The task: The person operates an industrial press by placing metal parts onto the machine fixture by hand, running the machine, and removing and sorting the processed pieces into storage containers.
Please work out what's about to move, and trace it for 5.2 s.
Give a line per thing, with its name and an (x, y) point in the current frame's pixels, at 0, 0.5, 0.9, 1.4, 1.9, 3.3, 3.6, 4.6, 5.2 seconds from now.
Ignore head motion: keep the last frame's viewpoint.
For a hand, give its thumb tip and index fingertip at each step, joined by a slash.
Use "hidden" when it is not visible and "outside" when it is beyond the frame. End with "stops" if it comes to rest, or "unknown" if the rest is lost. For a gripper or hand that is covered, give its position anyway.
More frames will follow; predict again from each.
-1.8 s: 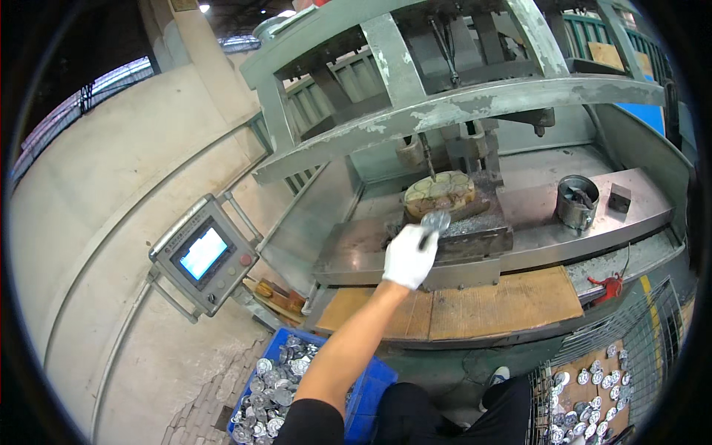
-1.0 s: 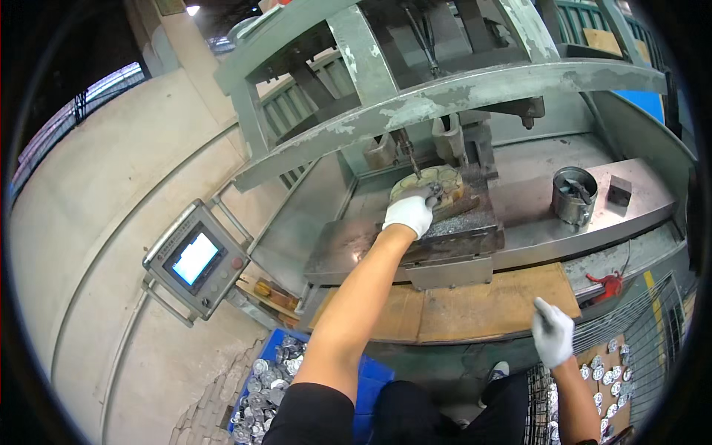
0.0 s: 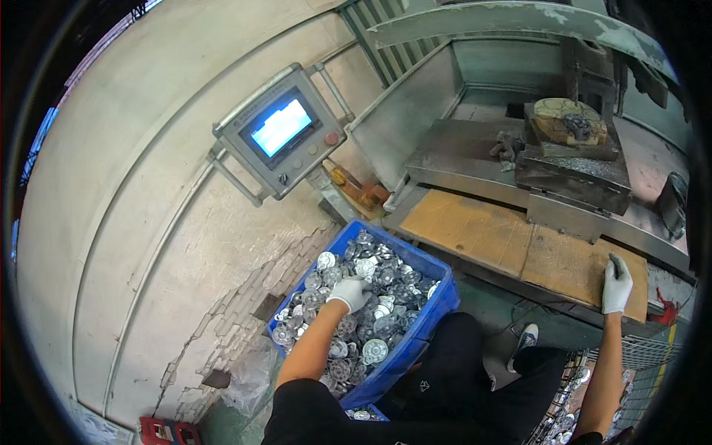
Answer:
left hand: (370, 295)/(368, 288) (408, 286)/(403, 277) (405, 288)/(401, 282) (402, 291)/(395, 285) (385, 277)/(376, 270) (504, 234)/(493, 232) stops

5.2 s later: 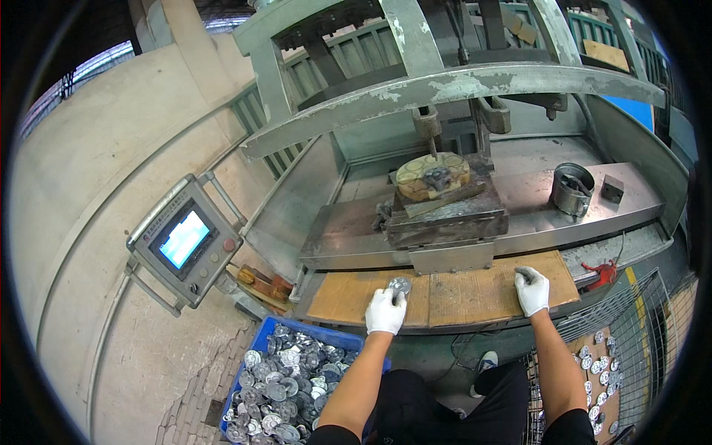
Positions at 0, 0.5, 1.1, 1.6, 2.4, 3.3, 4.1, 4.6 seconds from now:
right hand: (518, 275)/(517, 270) (518, 276)/(517, 271) (517, 275)/(515, 271) (517, 275)/(515, 271) (517, 276)/(515, 271) (516, 276)/(515, 271) (511, 271)/(510, 265) (446, 186)/(457, 183)

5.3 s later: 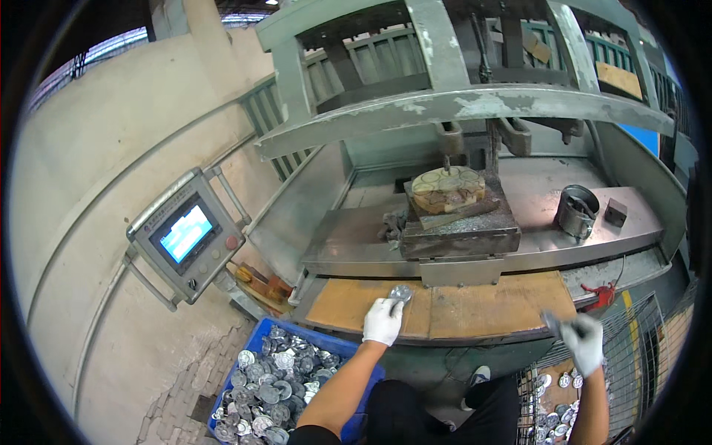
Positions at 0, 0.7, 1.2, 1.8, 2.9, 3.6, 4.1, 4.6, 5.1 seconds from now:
round silver metal casting: (553, 324) (553, 421) hidden hidden hidden hidden hidden hidden hidden
round silver metal casting: (400, 295) (472, 192) (466, 190) (456, 194) stops
round silver metal casting: hidden hidden hidden hidden hidden (319, 351) (390, 307) (398, 307) (405, 296)
left hand: (401, 303)/(397, 302) (464, 196)/(451, 199) (456, 196)/(447, 196) (358, 269)/(354, 260) (326, 372)/(327, 370) (315, 348)/(311, 344) (383, 305)/(384, 306) (396, 312)/(384, 307) (409, 303)/(398, 304)
right hand: (565, 332)/(566, 331) (556, 426)/(561, 419) (564, 327)/(566, 314) (521, 295)/(521, 287) stops

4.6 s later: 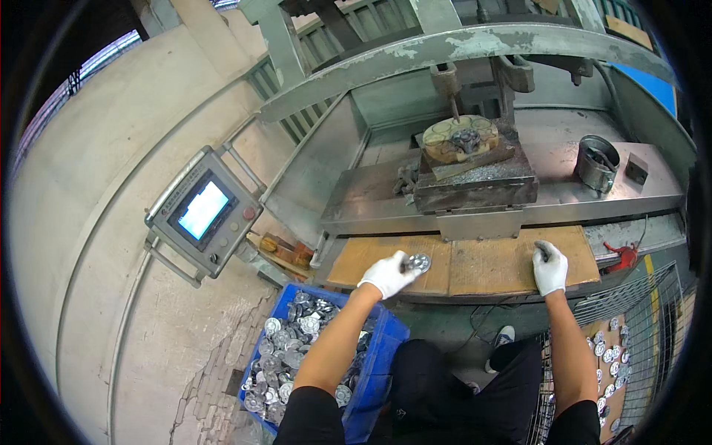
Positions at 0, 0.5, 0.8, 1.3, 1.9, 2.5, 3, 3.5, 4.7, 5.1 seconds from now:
left hand: (415, 269)/(404, 264) (429, 259)/(419, 260) stops

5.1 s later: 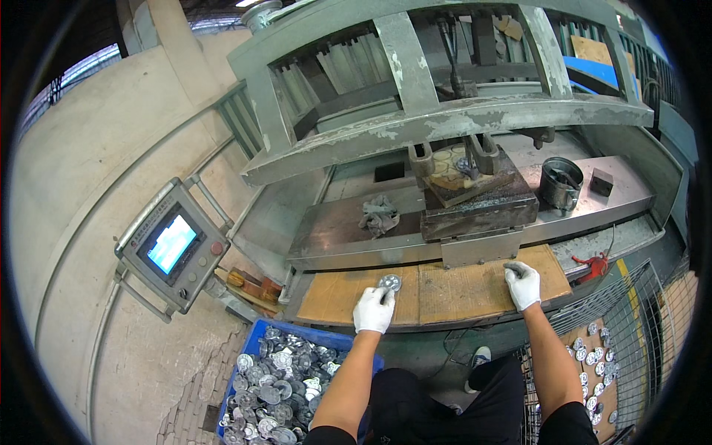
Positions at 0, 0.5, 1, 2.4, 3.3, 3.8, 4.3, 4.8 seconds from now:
round silver metal casting: (467, 167) (467, 167) (467, 167) (438, 172) (566, 403) hidden hidden hidden
round silver metal casting: (389, 285) (389, 285) (389, 285) (390, 284) (408, 234) (436, 171) stops
right hand: (508, 271)/(505, 266) (508, 270)/(505, 266) (507, 271)/(505, 267) (429, 179)/(439, 178) (562, 397)/(567, 398) (566, 376)/(569, 370) (543, 291)/(542, 282) (509, 268)/(506, 262)

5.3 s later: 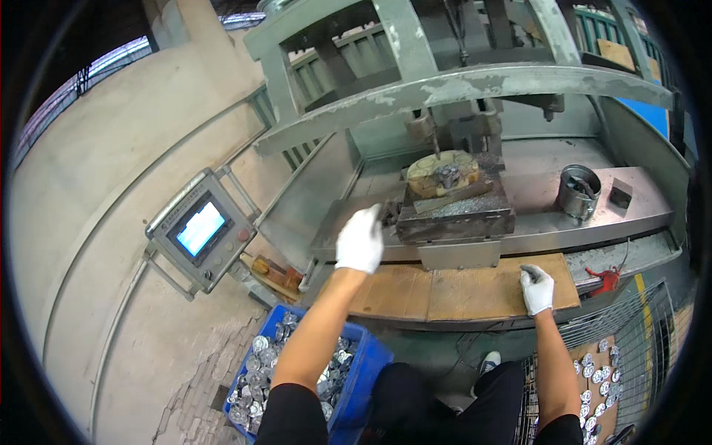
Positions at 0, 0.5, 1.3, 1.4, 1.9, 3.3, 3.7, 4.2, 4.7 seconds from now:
left hand: (376, 223)/(377, 208) (326, 342)/(327, 338) (362, 350)/(363, 345) (363, 346)/(362, 344) (363, 345)/(359, 344) (402, 293)/(397, 284) (408, 288)/(399, 289) stops

